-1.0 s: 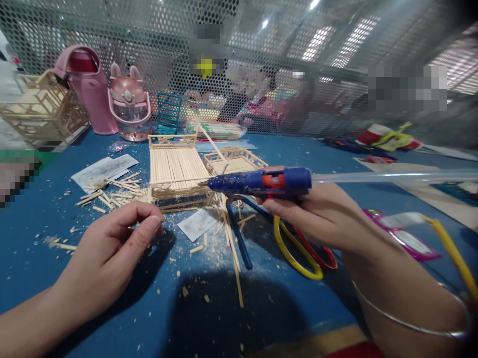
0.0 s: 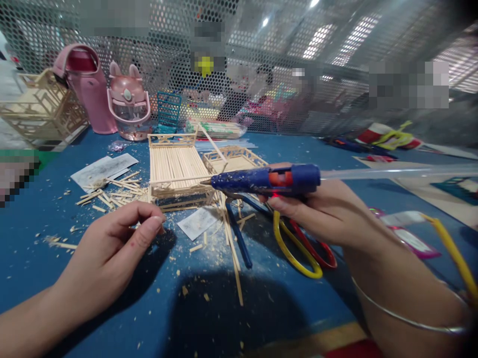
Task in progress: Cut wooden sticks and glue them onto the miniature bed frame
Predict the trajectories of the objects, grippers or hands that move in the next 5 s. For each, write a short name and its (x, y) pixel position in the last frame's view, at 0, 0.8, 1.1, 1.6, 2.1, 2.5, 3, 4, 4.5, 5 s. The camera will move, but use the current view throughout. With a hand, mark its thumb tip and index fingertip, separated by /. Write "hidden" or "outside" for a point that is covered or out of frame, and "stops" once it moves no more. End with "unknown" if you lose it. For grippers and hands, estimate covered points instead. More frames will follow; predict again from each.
blue hot glue gun: (269, 181) (302, 140) (239, 146) (233, 153) stops
short wooden stick piece: hidden hidden hidden (171, 221) (179, 236) (199, 201) (200, 184) hidden hidden hidden
left hand: (160, 218)/(162, 229) (164, 225)/(164, 231) (169, 228)/(167, 236) (170, 220)/(170, 232) (181, 232)/(177, 252) (175, 224)/(179, 236) (172, 220)/(175, 239) (166, 222)/(167, 212) (156, 187)/(154, 179) (160, 197)/(155, 166)
right hand: (269, 199)/(251, 188) (282, 158)/(271, 152) (243, 154)/(242, 145) (195, 217)/(192, 205) (183, 240)/(178, 242) (203, 202)/(203, 211) (202, 183)/(204, 193) (224, 181)/(223, 174) (213, 192)/(218, 203) (230, 191)/(228, 181)

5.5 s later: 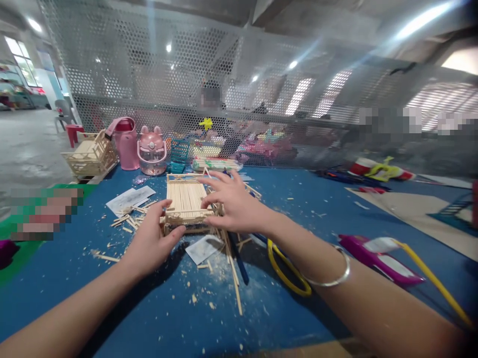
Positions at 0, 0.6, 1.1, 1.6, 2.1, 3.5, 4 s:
miniature wooden stick bed frame: (187, 201) (186, 201) (189, 202) (196, 196) stops
left hand: (182, 224)/(172, 203) (180, 224)/(172, 202) (177, 226)/(170, 203) (180, 212)/(183, 204) (182, 221)/(184, 213) (172, 219)/(170, 206) (184, 259)/(199, 267)
right hand: (205, 221)/(202, 213) (203, 218)/(199, 214) (220, 211)/(200, 194) (227, 217)/(227, 225) (214, 259)/(209, 264) (216, 243)/(212, 243) (209, 250)/(209, 253)

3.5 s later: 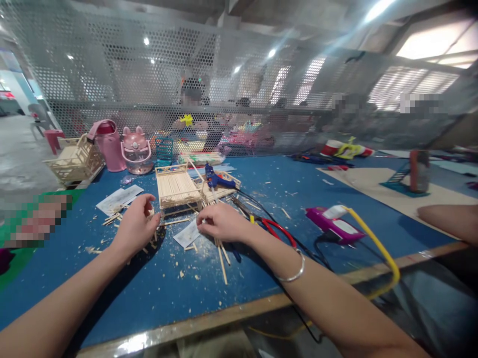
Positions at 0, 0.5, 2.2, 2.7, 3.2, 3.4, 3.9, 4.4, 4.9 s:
scissors with yellow and red handles: (261, 222) (261, 222) (210, 200) (200, 221) (202, 227) (203, 227) (200, 219) (201, 222) (203, 223)
short wooden stick piece: hidden hidden (184, 201) hidden hidden hidden (181, 219) (184, 227) (183, 219)
left hand: (159, 211)/(157, 199) (173, 242)/(187, 248) (187, 204)/(191, 210) (181, 218)/(187, 221) (182, 220)/(189, 228) (182, 221)/(192, 226) (181, 216)/(191, 221) (185, 221)/(192, 229) (184, 220)/(192, 226)
right hand: (201, 227)/(198, 228) (194, 233)/(195, 236) (208, 217)/(203, 199) (188, 253)/(190, 216) (200, 236)/(190, 227) (203, 237)/(192, 228) (195, 229)/(200, 216) (197, 233)/(198, 227) (199, 231)/(200, 226)

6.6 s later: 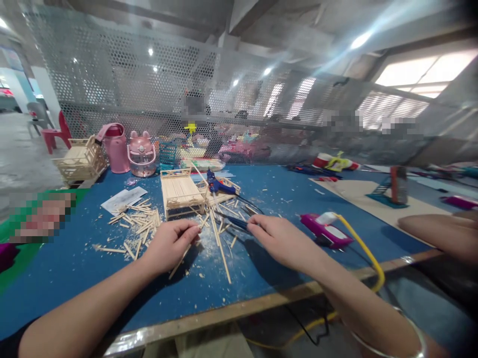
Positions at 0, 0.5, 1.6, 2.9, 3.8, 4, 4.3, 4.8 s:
blue-handled cutting pliers: (226, 218) (212, 199) (243, 178) (197, 214) (230, 191) (229, 191) (213, 202) (196, 214)
short wooden stick piece: (201, 227) (208, 235) (201, 224) (188, 215) hidden hidden hidden hidden
left hand: (199, 227)/(198, 242) (209, 236)/(212, 246) (200, 223)/(204, 233) (189, 215)/(194, 220) (200, 266)/(208, 265) (218, 256)/(222, 257) (206, 212)/(205, 212) (196, 213)/(188, 235)
right hand: (250, 223)/(254, 236) (252, 211)/(256, 225) (230, 232)/(205, 187) (213, 236)/(194, 212) (232, 209)/(221, 186) (232, 210)/(220, 188) (225, 222)/(207, 204) (212, 237)/(196, 220)

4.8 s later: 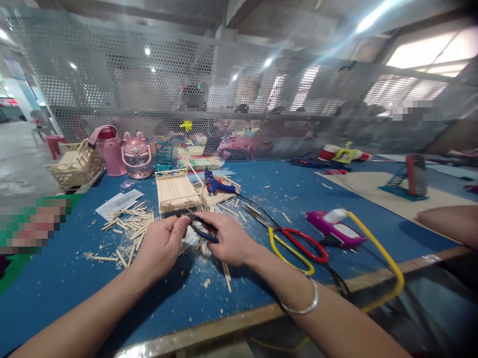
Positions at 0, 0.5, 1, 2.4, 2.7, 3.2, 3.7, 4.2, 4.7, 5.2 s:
scissors with yellow and red handles: (276, 231) (276, 231) (276, 231) (276, 231) (276, 231) (276, 231) (276, 231) (276, 231) (274, 233) (278, 214)
blue-handled cutting pliers: (191, 217) (191, 217) (189, 213) (196, 212) (195, 210) (195, 212) (224, 214) (253, 225) stops
left hand: (187, 217)/(180, 241) (185, 217)/(175, 241) (182, 212)/(182, 228) (191, 214)/(186, 213) (187, 212)/(182, 210) (189, 215)/(186, 214) (180, 205)/(180, 211) (173, 201)/(175, 207) (176, 203)/(177, 207) (177, 205)/(177, 215)
right hand: (207, 242)/(190, 223) (210, 238)/(195, 211) (207, 234)/(195, 208) (210, 237)/(191, 205) (211, 236)/(192, 205) (211, 235)/(192, 214) (229, 230)/(228, 211) (243, 227)/(244, 218) (290, 246)/(276, 221) (265, 221)/(264, 207)

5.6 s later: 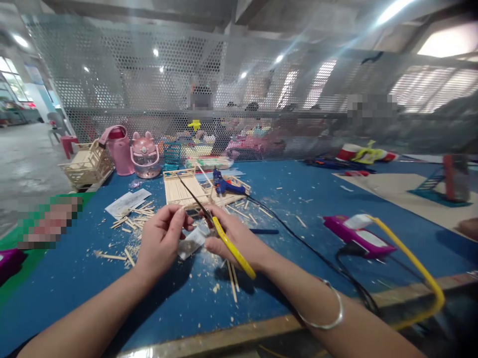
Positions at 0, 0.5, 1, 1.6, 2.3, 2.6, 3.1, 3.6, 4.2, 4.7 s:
scissors with yellow and red handles: (214, 221) (225, 229) (229, 235) (225, 227) (236, 217) (232, 216) (229, 219) (229, 227) (226, 232) (227, 234)
short wooden stick piece: hidden hidden hidden (195, 219) (209, 234) (208, 233) (208, 233) (195, 217) hidden hidden
left hand: (187, 209)/(190, 216) (192, 221)/(199, 227) (192, 225)/(200, 233) (193, 219)/(198, 233) (208, 232)/(212, 244) (206, 236)/(211, 242) (211, 228)/(209, 250) (198, 215)/(196, 219) (200, 219)/(197, 219) (198, 221)/(198, 220)
right hand: (201, 245)/(195, 215) (201, 269)/(197, 220) (203, 248)/(200, 231) (208, 241)/(205, 230) (213, 225)/(212, 219) (210, 230)/(211, 215) (209, 234)/(208, 218) (199, 252)/(200, 217) (193, 269)/(197, 216) (193, 274)/(197, 217)

